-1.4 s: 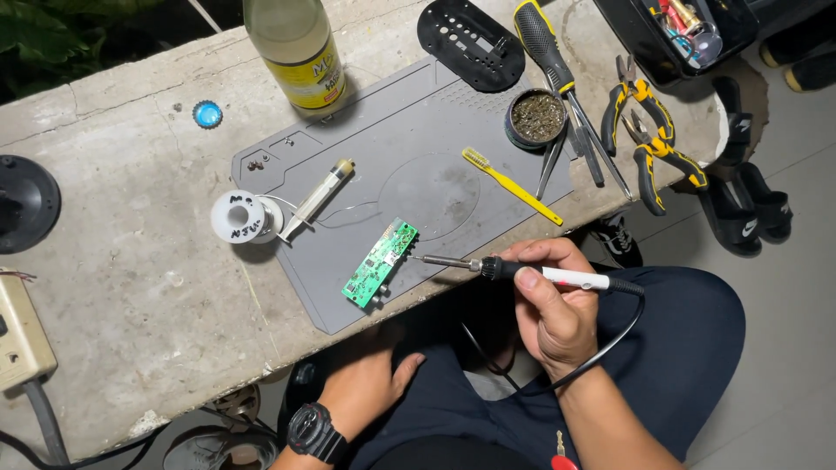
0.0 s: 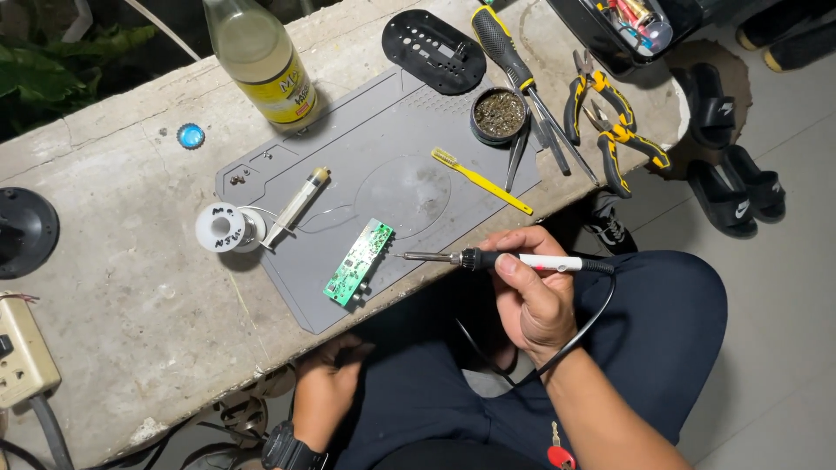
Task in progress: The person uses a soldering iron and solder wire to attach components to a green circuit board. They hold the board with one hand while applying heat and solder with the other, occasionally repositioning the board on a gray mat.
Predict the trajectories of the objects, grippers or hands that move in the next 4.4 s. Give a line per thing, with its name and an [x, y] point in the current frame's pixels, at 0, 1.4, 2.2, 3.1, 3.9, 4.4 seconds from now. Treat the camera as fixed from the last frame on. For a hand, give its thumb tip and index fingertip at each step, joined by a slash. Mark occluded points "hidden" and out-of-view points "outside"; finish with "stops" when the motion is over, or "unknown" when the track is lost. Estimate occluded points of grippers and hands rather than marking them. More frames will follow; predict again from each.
left hand: [367, 350]/[366, 352] [310, 313]/[316, 299] [322, 305]/[309, 281] [336, 286]/[325, 251] [326, 276]/[318, 248] [326, 274]/[316, 246]
right hand: [504, 262]/[506, 248] [495, 255]/[497, 255] [497, 239]/[499, 242] [501, 247]/[499, 252] [494, 235]/[494, 240] [489, 234]/[490, 244]

